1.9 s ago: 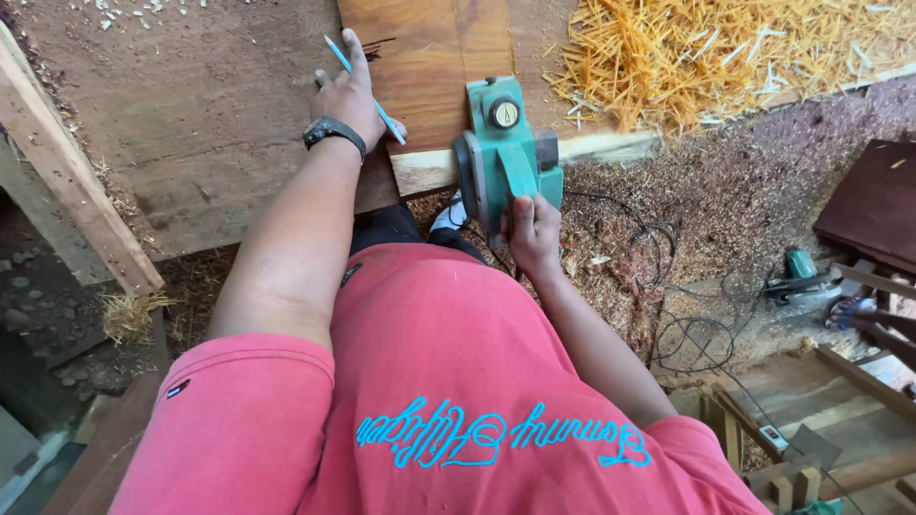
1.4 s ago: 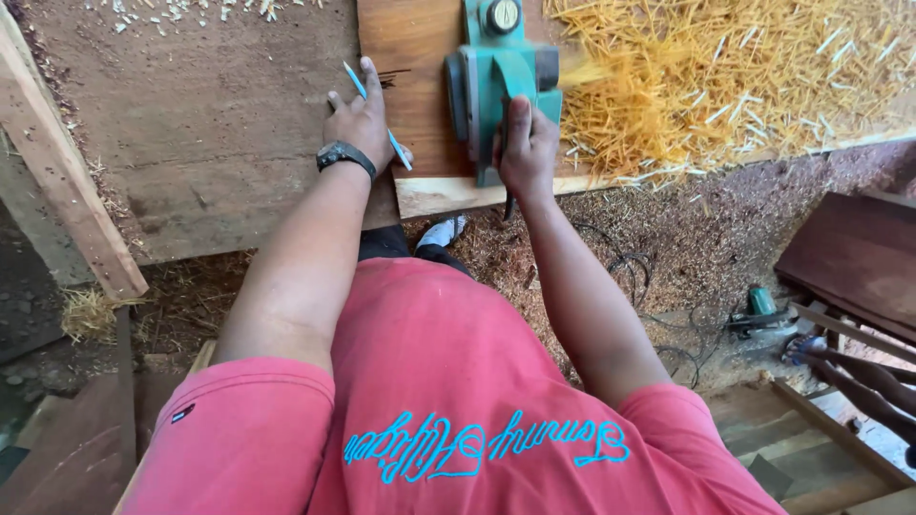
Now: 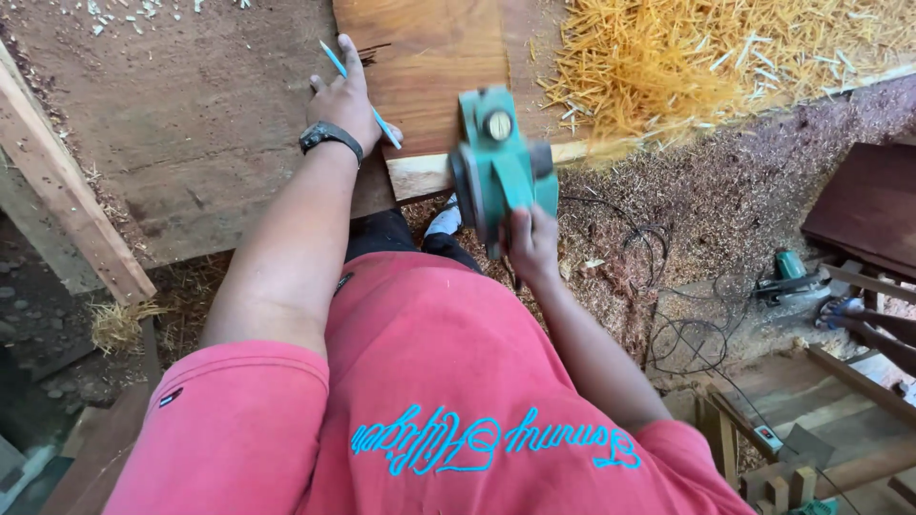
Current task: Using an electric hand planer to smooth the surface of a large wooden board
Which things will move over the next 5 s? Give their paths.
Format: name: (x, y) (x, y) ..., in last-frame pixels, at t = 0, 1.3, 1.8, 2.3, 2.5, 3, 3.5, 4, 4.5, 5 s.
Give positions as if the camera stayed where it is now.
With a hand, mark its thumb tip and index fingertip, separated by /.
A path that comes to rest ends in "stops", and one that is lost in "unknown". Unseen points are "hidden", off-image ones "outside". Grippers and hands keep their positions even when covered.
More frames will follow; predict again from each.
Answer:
green electric hand planer: (504, 172) outside outside (475, 15) (486, 42) (506, 191) (495, 141) (476, 28) outside (454, 6)
right hand: (519, 204)/(505, 231) outside/(477, 44) outside unknown

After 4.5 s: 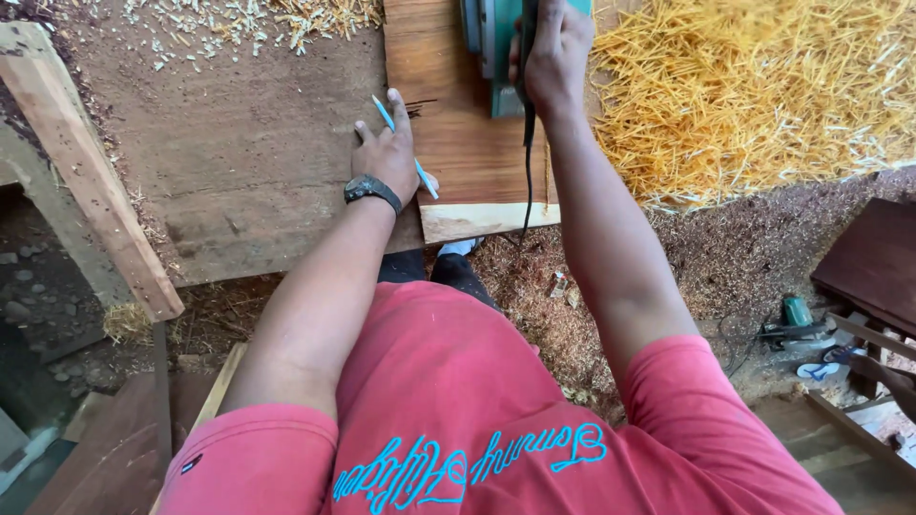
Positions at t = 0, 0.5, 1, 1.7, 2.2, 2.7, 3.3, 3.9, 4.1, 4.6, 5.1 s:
green electric hand planer: (515, 21) (506, 72) (519, 188) (505, 165) (606, 158) (536, 263) (532, 194) (516, 128) (507, 229) (496, 178) (485, 232)
light blue pencil: (405, 146) (406, 141) (401, 129) (318, 205) (322, 205) (325, 208) stops
left hand: (435, 182)/(391, 90) (437, 177)/(392, 85) (436, 156)/(392, 68) (345, 197)/(321, 166) (349, 199)/(330, 168) (350, 205)/(330, 172) (350, 211)/(332, 174) stops
right hand: outside/(517, 44) (538, 23)/(518, 75) (533, 219)/(514, 247) (515, 190)/(501, 226) (626, 187)/(598, 221) (554, 305)/(533, 316) (552, 227)/(529, 245) (542, 136)/(521, 176) (525, 265)/(511, 280) (513, 210)/(500, 233) (502, 266)/(489, 287)

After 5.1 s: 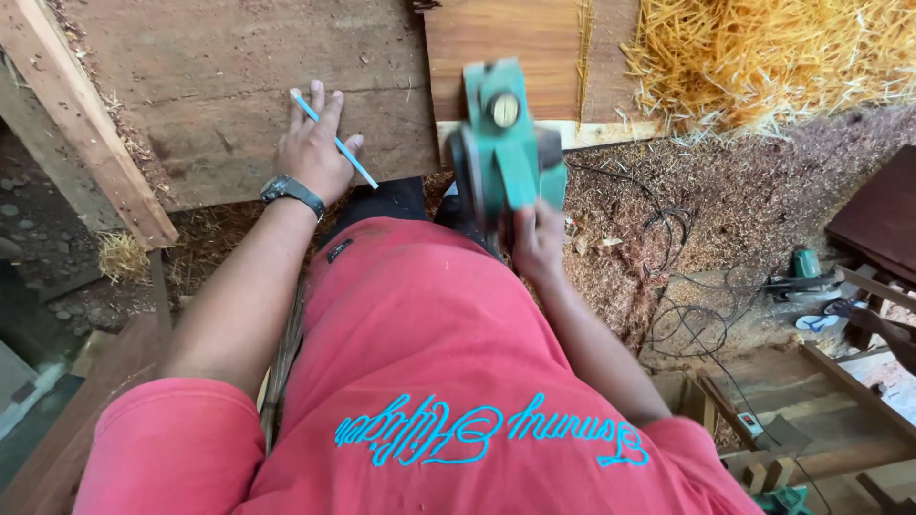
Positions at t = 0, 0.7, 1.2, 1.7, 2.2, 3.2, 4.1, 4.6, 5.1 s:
green electric hand planer: (507, 163) (486, 70) outside (545, 167) outside (672, 343) (615, 99) outside (609, 159)
light blue pencil: (335, 139) (331, 145) (328, 148) (332, 151) (330, 151) (722, 68) (463, 47) stops
pile of orange wood shavings: (759, 57) (759, 57) (759, 57) (759, 57) (759, 57) outside outside stops
left hand: (357, 141)/(338, 94) (355, 145)/(337, 100) (353, 149)/(337, 104) (355, 151)/(337, 105) (354, 152)/(336, 107) (748, 87)/(709, 109) (485, 24)/outside stops
right hand: (526, 200)/(508, 225) (501, 105)/(485, 145) outside (559, 207)/(534, 232) outside/(521, 48) (705, 382)/(666, 371) (626, 139)/(598, 170) outside (625, 203)/(594, 225)

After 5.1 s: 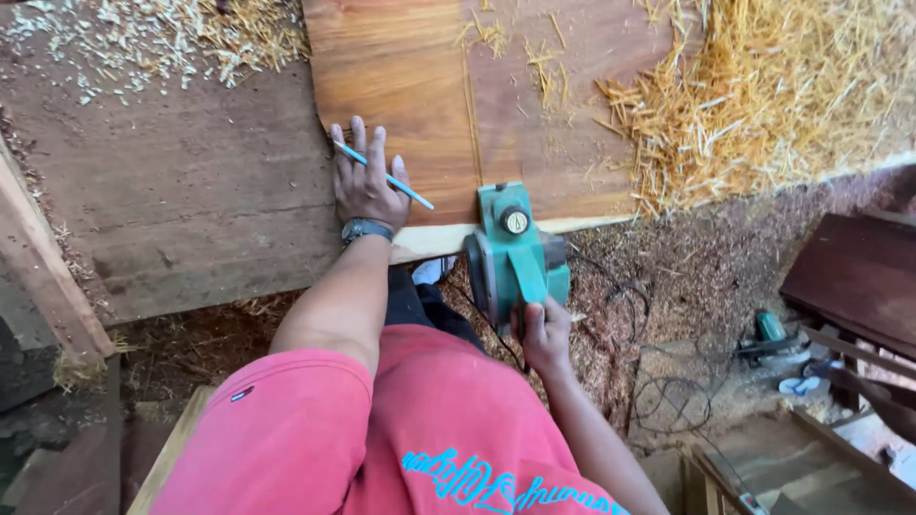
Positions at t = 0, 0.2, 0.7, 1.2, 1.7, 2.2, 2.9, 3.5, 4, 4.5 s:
green electric hand planer: (517, 262) (514, 215) (505, 134) (512, 235) (500, 118) (516, 255) (500, 137) (513, 242) (506, 201) (500, 98)
right hand: (534, 301)/(514, 321) (527, 249)/(512, 277) (514, 156)/(500, 193) (528, 271)/(509, 291) (517, 140)/(496, 178) (531, 290)/(510, 312) (518, 156)/(500, 195) (531, 276)/(516, 295) (524, 235)/(506, 257) (518, 112)/(497, 154)

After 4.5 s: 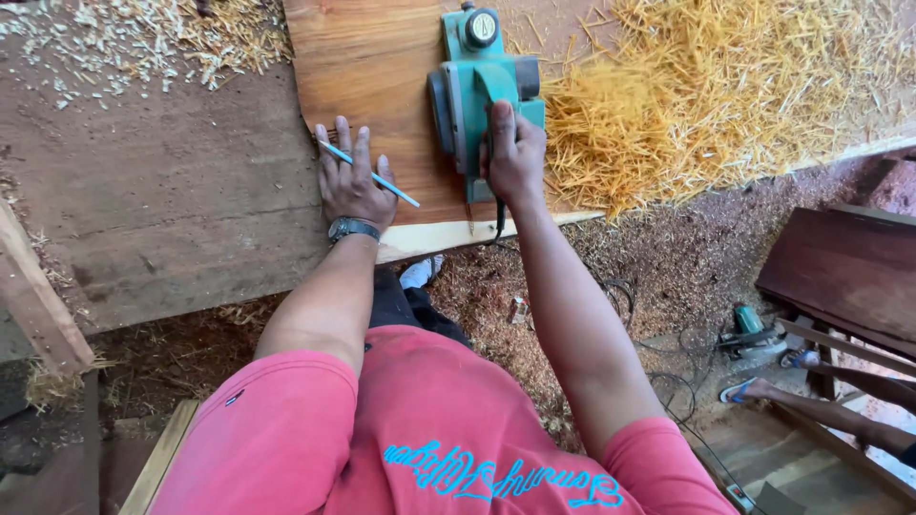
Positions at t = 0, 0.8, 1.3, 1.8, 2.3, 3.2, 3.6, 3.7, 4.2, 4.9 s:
green electric hand planer: (487, 94) (500, 221) (485, 99) outside (498, 156) (496, 158) (482, 65) (477, 46) (502, 185) (506, 184)
right hand: (504, 107)/(485, 149) (517, 252)/(499, 279) (506, 112)/(488, 160) outside/(478, 18) (517, 179)/(495, 222) (520, 179)/(497, 214) (509, 67)/(492, 117) (505, 37)/(485, 88) (528, 208)/(502, 240) (521, 208)/(500, 244)

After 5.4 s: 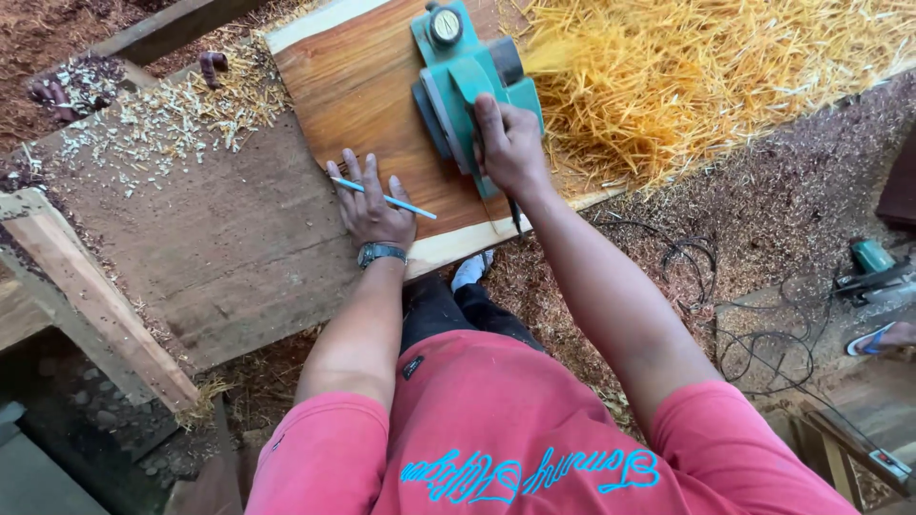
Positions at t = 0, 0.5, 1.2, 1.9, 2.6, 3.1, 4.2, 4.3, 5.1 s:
green electric hand planer: (472, 92) (494, 147) (520, 213) (486, 135) (426, 22) (447, 80) (517, 197) (508, 178) (533, 251)
right hand: (482, 95)/(483, 148) (508, 163)/(504, 210) (544, 244)/(528, 273) (513, 150)/(500, 189) outside/(447, 38) (471, 34)/(469, 94) (541, 224)/(526, 260) (532, 201)/(518, 241) (564, 281)/(550, 304)

